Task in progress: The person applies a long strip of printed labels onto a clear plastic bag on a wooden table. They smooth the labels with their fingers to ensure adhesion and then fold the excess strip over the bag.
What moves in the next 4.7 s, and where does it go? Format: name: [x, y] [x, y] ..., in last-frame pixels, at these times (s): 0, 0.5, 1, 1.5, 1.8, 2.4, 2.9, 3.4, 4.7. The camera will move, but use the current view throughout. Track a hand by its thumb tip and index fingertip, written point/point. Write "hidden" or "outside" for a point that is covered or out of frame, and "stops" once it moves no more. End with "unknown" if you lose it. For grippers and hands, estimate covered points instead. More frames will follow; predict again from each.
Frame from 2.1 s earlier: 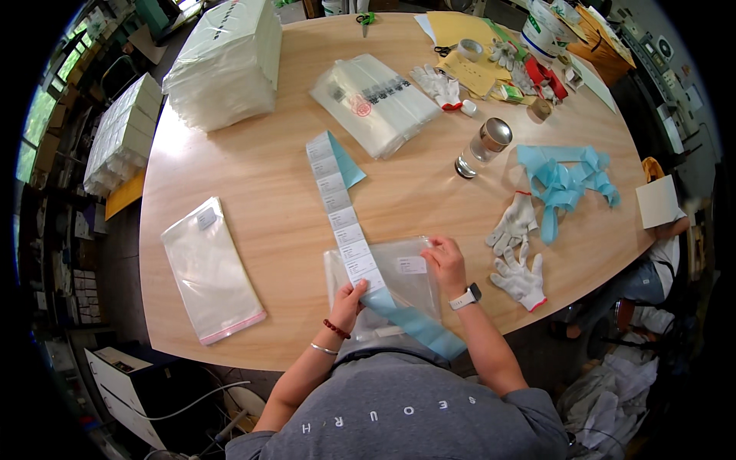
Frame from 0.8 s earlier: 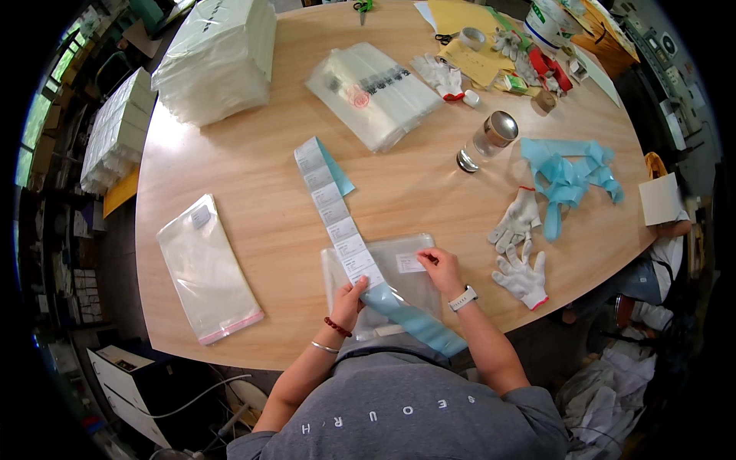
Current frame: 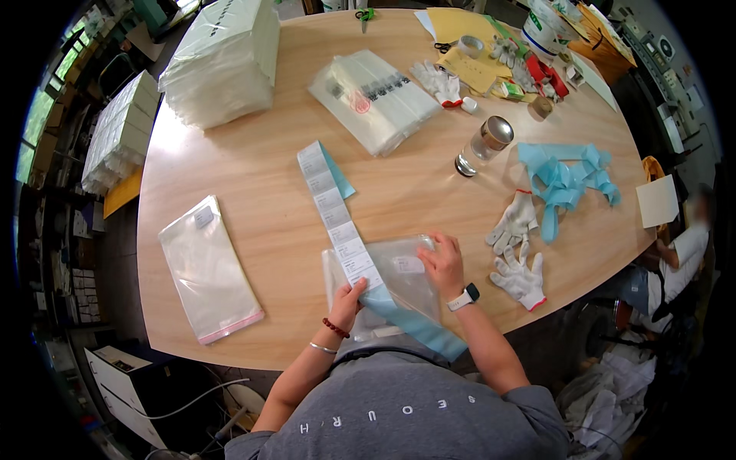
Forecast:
label strip with blue backing: [354, 258] [362, 258] [358, 263] [359, 265] [360, 266] [368, 265] [370, 266] [361, 268] [363, 271]
stack of clear plastic bags: [393, 279] [391, 263] [390, 267] [392, 280] [393, 281] [395, 267] [394, 264] [393, 280] [393, 280]
white printed label: hidden [379, 285] [391, 309] [409, 262] [410, 262] hidden hidden hidden hidden
white printed label: hidden hidden hidden hidden hidden hidden [377, 281] [412, 264] [410, 263]
right hand: [423, 251]/[427, 249] [391, 291]/[389, 275] [406, 313]/[401, 310] [412, 263]/[416, 251] [420, 253]/[425, 248] [394, 296]/[391, 292] [395, 297]/[388, 289] [424, 257]/[424, 255] [425, 246]/[428, 246]

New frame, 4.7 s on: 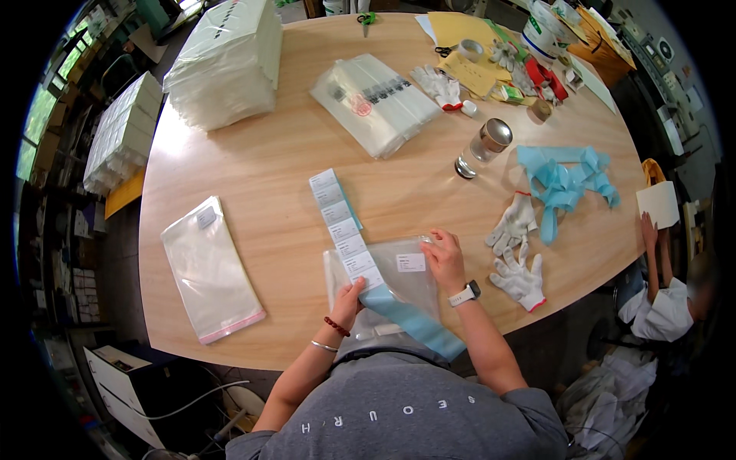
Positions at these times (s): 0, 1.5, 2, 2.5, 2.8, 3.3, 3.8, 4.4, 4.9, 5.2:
stack of clear plastic bags: [393, 281] [391, 267] [393, 281] [393, 282] [393, 277] [394, 265] [394, 278] stops
white printed label: hidden [379, 306] [409, 264] [409, 264] hidden hidden hidden hidden hidden hidden
white printed label: hidden hidden hidden hidden hidden [379, 287] [415, 270] [410, 263] hidden hidden
right hand: [425, 247]/[428, 247] [398, 311]/[393, 309] [419, 260]/[420, 256] [422, 250]/[426, 247] [421, 262]/[421, 259] [392, 291]/[387, 279] [426, 265]/[426, 262] [422, 251]/[427, 246] [418, 265]/[420, 263] [420, 262]/[421, 255]

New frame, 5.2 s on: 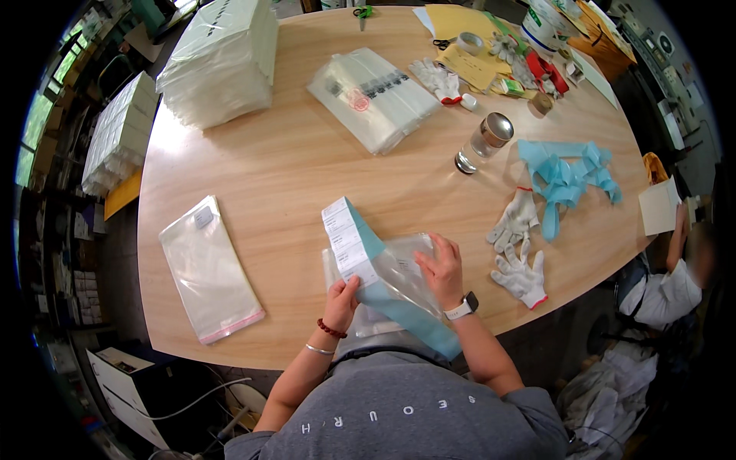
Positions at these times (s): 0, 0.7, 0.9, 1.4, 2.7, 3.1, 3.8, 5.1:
white printed label: hidden hidden [376, 286] [419, 266] [410, 261] [409, 264] hidden hidden
white printed label: hidden hidden hidden hidden hidden hidden [382, 285] [408, 262]
left hand: [353, 277]/[364, 273] [376, 288]/[382, 282] [369, 280]/[378, 275] [358, 287]/[359, 277] [364, 295]/[369, 284] [362, 294]/[368, 283] [368, 280]/[379, 271] [355, 283]/[367, 278]
right hand: [421, 260]/[422, 253] [393, 288]/[394, 281] [394, 297]/[387, 287] [430, 261]/[430, 258] [420, 247]/[424, 238] [418, 260]/[419, 257] [396, 300]/[386, 291] [423, 245]/[425, 242]

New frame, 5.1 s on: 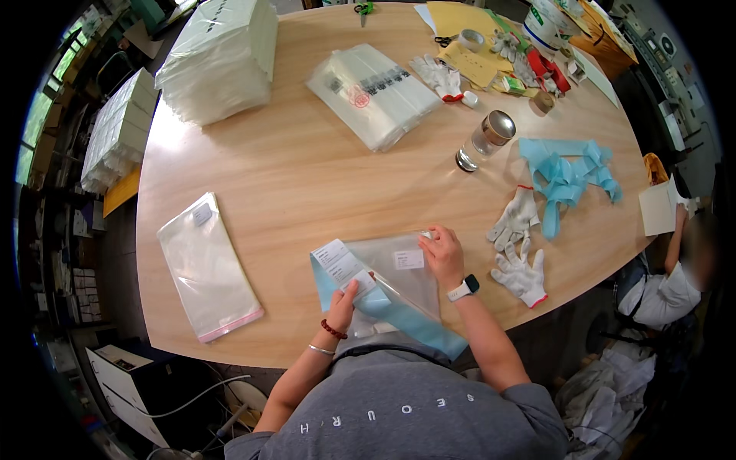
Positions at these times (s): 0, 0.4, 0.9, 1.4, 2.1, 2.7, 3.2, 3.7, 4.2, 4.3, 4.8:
label strip with blue backing: [357, 282] [369, 277] [370, 284] [369, 293] [369, 293] [379, 292] [371, 288] [374, 298] [374, 299] [374, 299] [383, 295]
stack of clear plastic bags: [389, 276] [389, 260] [386, 261] [386, 273] [386, 275] [387, 258] [385, 262] [385, 272] [387, 274] [386, 274] [388, 261]
white printed label: hidden hidden [378, 301] [409, 259] [409, 260] hidden hidden hidden hidden hidden hidden
white printed label: hidden hidden hidden hidden hidden hidden [382, 303] [409, 258] [407, 257] [409, 258] hidden
left hand: [355, 281]/[366, 276] [372, 287]/[380, 276] [358, 274]/[370, 264] [354, 278]/[364, 269] [355, 280]/[364, 272] [369, 281]/[378, 266] [361, 273]/[368, 259] [360, 281]/[369, 265] [360, 282]/[369, 268] [360, 282]/[368, 268] [373, 285]/[381, 269]
right hand: [423, 243]/[425, 240] [394, 293]/[397, 288] [397, 310]/[389, 302] [417, 257]/[419, 250] [423, 243]/[426, 240] [392, 288]/[387, 274] [399, 308]/[395, 304] [420, 252]/[421, 249] [420, 244]/[425, 241] [422, 243]/[426, 241] [396, 292]/[397, 292]

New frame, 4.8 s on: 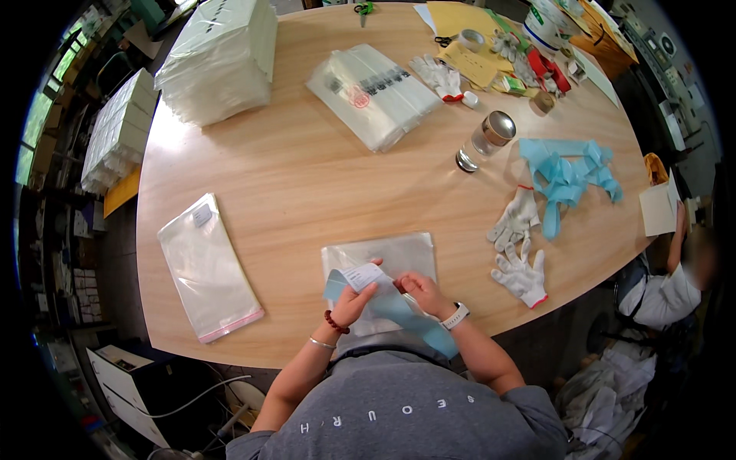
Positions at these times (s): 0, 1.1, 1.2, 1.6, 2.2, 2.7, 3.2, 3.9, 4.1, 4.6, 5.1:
white printed label: hidden hidden hidden hidden hidden hidden [396, 304] [409, 259] [409, 258] [408, 260] hidden
left hand: [373, 286]/[381, 270] [361, 280]/[372, 268] [361, 281]/[372, 269] [361, 281]/[373, 271] [359, 282]/[372, 272] [372, 279]/[379, 263] [360, 276]/[370, 265] [363, 281]/[373, 271] [362, 282]/[372, 270] unknown
right hand: [396, 293]/[397, 292] [421, 255]/[421, 250] [416, 256]/[418, 248] [419, 244]/[425, 239] [420, 247]/[423, 246] [390, 284]/[387, 273] [415, 298]/[411, 291] [419, 242]/[425, 235] [418, 245]/[424, 241] [419, 245]/[424, 245] [398, 288]/[400, 295]

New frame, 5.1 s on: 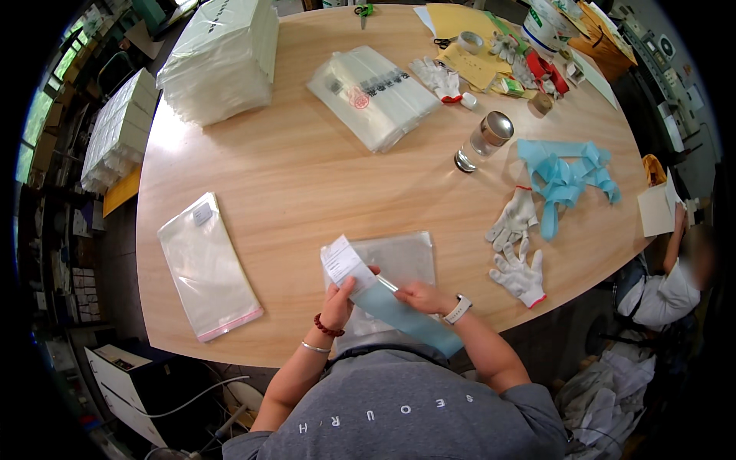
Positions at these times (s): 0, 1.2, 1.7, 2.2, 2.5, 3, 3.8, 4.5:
label strip with blue backing: [379, 299] [381, 298] [378, 299] [377, 299] [381, 297] [385, 300] [394, 303] [396, 305]
white printed label: hidden hidden hidden hidden hidden [372, 273] [409, 261] [406, 261]
right hand: [396, 287]/[398, 294] [413, 293]/[410, 287] [412, 257]/[414, 248] [418, 243]/[422, 243] [405, 280]/[408, 279] [392, 284]/[385, 272] [422, 254]/[422, 251] [418, 245]/[422, 243]

